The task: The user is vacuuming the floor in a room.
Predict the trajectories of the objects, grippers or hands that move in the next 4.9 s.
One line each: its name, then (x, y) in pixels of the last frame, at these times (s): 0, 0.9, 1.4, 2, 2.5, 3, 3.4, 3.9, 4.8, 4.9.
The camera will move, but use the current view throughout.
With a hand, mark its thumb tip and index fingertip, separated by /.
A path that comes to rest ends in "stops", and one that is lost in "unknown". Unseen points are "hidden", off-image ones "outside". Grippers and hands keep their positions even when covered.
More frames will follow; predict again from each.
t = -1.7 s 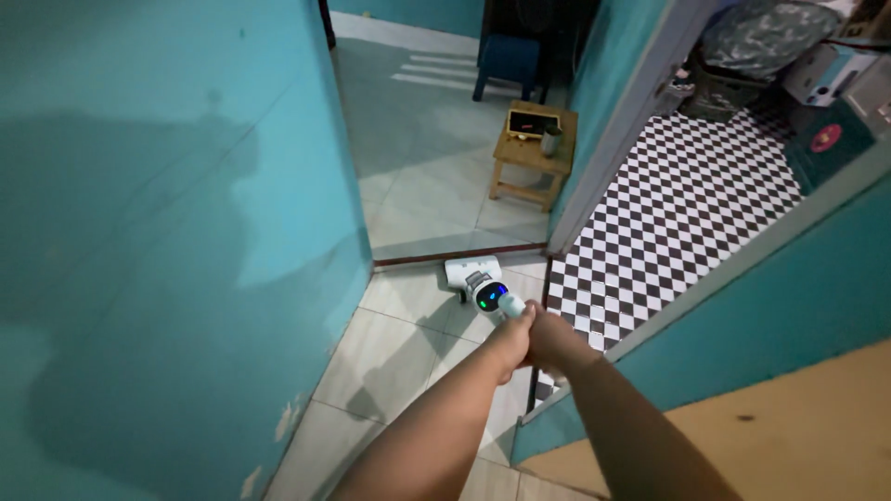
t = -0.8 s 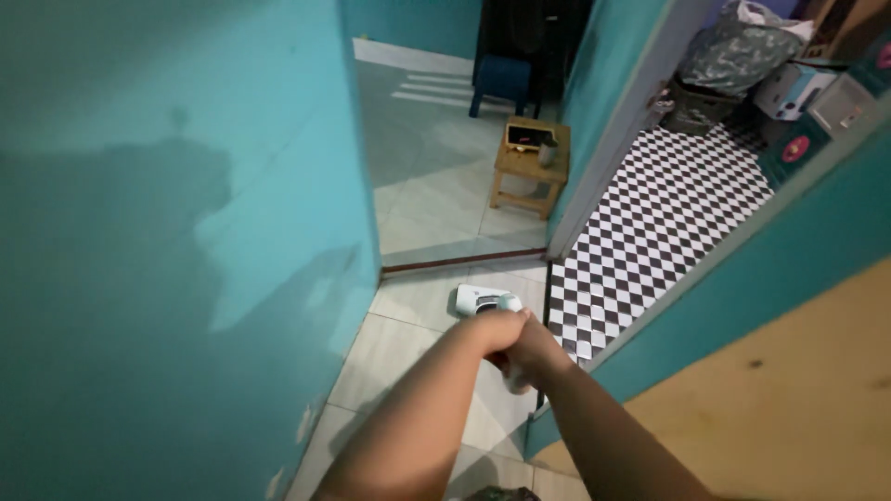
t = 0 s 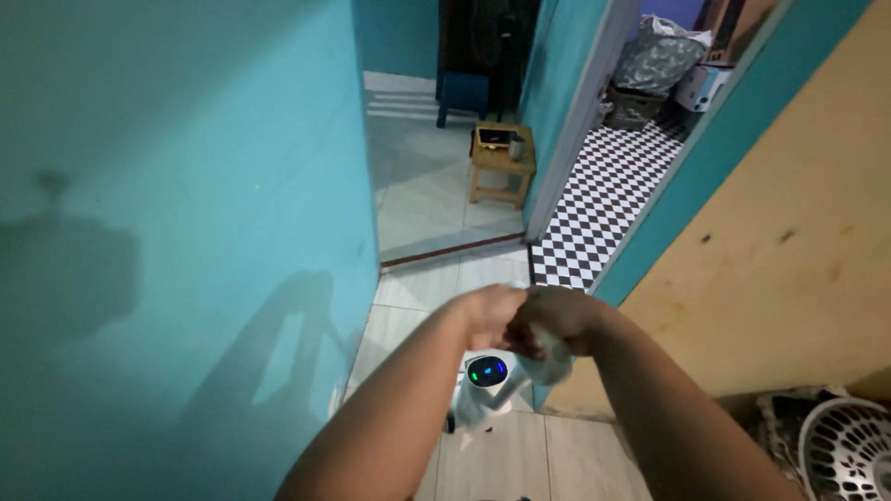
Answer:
white upright vacuum cleaner: (487, 376) (440, 277) (436, 244) (437, 234) (423, 265) (392, 404) (412, 415) (399, 399) (374, 282) (371, 268)
left hand: (537, 302)/(548, 326) (481, 270)/(489, 290) (470, 240)/(478, 260) (468, 225)/(474, 241) (446, 263)/(446, 291) (423, 328)/(419, 361) (435, 339)/(451, 364) (418, 342)/(427, 361) (396, 259)/(398, 286) (396, 257)/(398, 280)
right hand: (516, 320)/(517, 331) (460, 300)/(467, 296) (449, 271)/(456, 269) (481, 271)/(460, 260) (415, 288)/(418, 287) (377, 357)/(375, 371) (421, 383)/(417, 393) (393, 357)/(388, 373) (381, 272)/(378, 277) (376, 260)/(372, 266)

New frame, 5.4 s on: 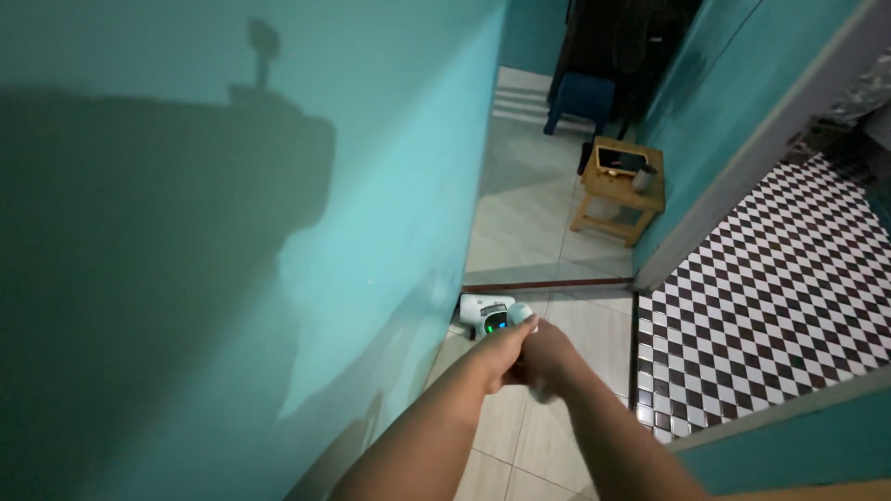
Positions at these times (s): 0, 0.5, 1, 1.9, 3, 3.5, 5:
white upright vacuum cleaner: (497, 321) (503, 308) (517, 337) outside (529, 470) outside outside
left hand: (532, 318)/(537, 338) (526, 294)/(539, 308) (541, 323)/(539, 343) outside (571, 478)/(560, 468) outside outside
right hand: (505, 347)/(505, 344) (535, 340)/(532, 337) (523, 347)/(514, 350) outside outside outside outside

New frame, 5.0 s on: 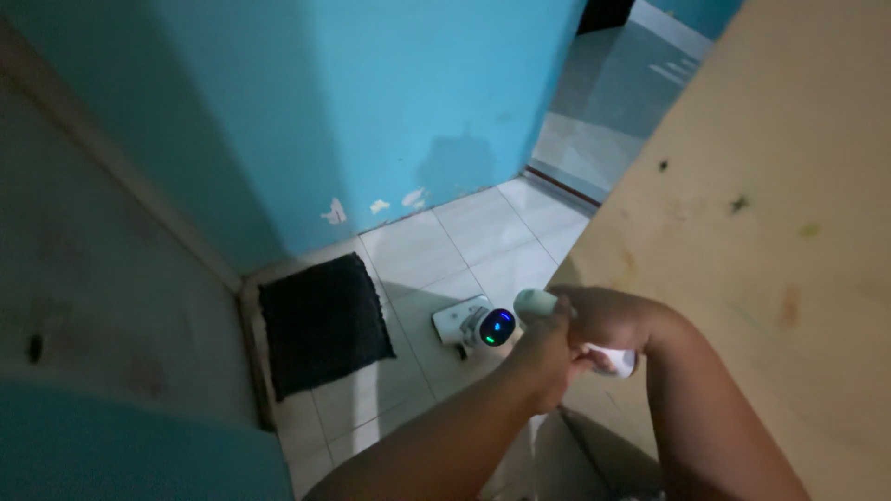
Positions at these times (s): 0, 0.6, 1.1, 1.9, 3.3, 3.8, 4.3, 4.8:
white upright vacuum cleaner: (494, 327) (436, 226) (422, 209) (481, 342) (404, 254) (392, 228) (385, 204) (395, 211)
left hand: (558, 301)/(579, 315) (486, 236)/(505, 247) (471, 223)/(492, 233) (555, 327)/(566, 343) (462, 261)/(472, 274) (440, 237)/(451, 259) (430, 191)/(441, 212) (438, 209)/(452, 227)
right hand: (559, 345)/(538, 313) (484, 258)/(474, 242) (466, 241)/(464, 227) (557, 373)/(536, 374) (456, 322)/(450, 291) (431, 292)/(432, 253) (426, 250)/(429, 237) (438, 269)/(437, 253)

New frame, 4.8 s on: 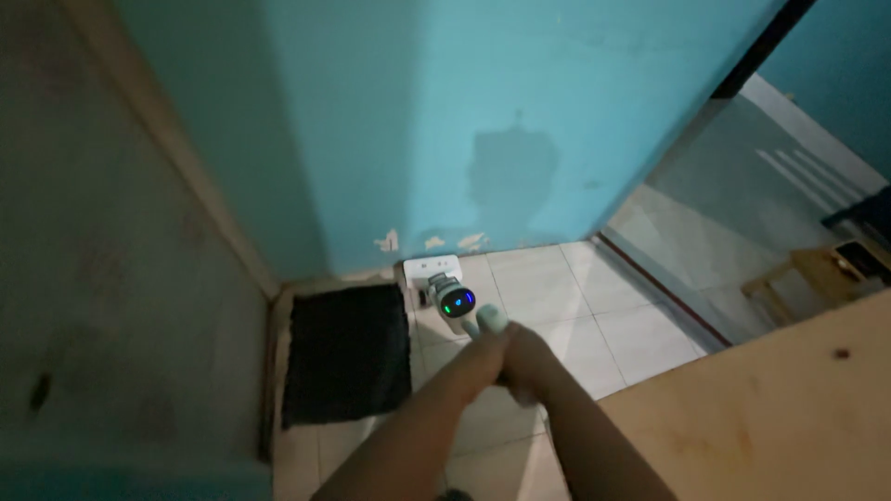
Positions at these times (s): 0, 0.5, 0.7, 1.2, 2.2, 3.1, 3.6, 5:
white upright vacuum cleaner: (457, 302) (461, 376) (470, 423) outside outside (508, 362) (523, 429) outside
left hand: (510, 323)/(519, 339) (514, 429)/(522, 446) (535, 476)/(543, 493) outside outside (555, 427)/(559, 424) (586, 492)/(579, 484) outside
right hand: (490, 378)/(493, 358) (497, 487)/(501, 454) outside outside outside (539, 451)/(545, 438) outside/(579, 491) outside

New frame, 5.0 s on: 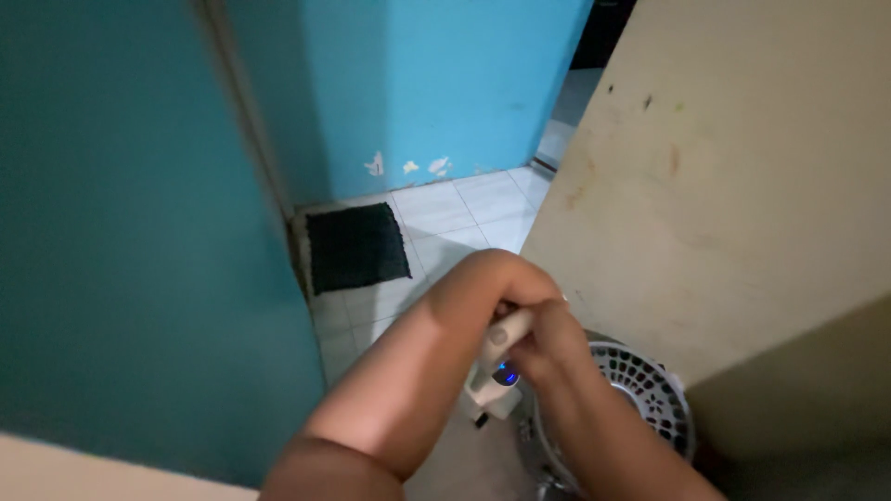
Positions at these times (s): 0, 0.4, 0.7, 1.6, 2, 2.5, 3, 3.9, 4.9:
white upright vacuum cleaner: (498, 373) (505, 349) (528, 328) (545, 326) (543, 266) (512, 239) (487, 274) outside (442, 366)
left hand: (567, 301)/(544, 322) (574, 307)/(553, 312) (584, 309)/(567, 308) (583, 270)/(579, 306) (577, 256)/(593, 274) (539, 237)/(553, 247) (503, 276)/(512, 302) (604, 432)/(610, 468) (501, 383)/(517, 391)
right hand: (522, 292)/(506, 279) (536, 286)/(523, 271) (553, 298)/(535, 288) (558, 298)/(559, 303) (580, 276)/(559, 274) (542, 253)/(532, 247) (494, 293)/(488, 300) (579, 471)/(564, 461) (490, 422)/(490, 404)

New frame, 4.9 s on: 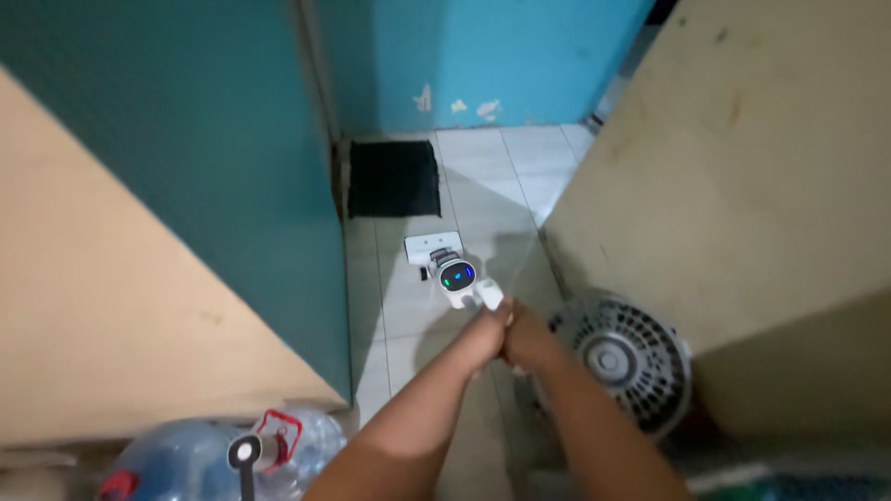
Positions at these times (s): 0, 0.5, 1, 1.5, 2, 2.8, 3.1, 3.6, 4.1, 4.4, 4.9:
white upright vacuum cleaner: (457, 274) (436, 235) (446, 285) (487, 439) (454, 417) (353, 258) (362, 261) (365, 333) (377, 462) outside outside
left hand: (508, 297)/(522, 309) (472, 260)/(471, 270) (500, 299)/(501, 331) (584, 424)/(604, 439) (554, 397)/(582, 401) (412, 293)/(412, 309) (416, 308)/(399, 308) (429, 367)/(417, 402) (449, 481)/outside outside outside
right hand: (491, 331)/(495, 317) (460, 304)/(466, 277) (468, 316)/(466, 326) (576, 486)/(556, 455) (538, 466)/(515, 436) (377, 314)/(378, 313) (386, 329)/(389, 311) (397, 379)/(388, 394) (416, 499)/outside outside outside

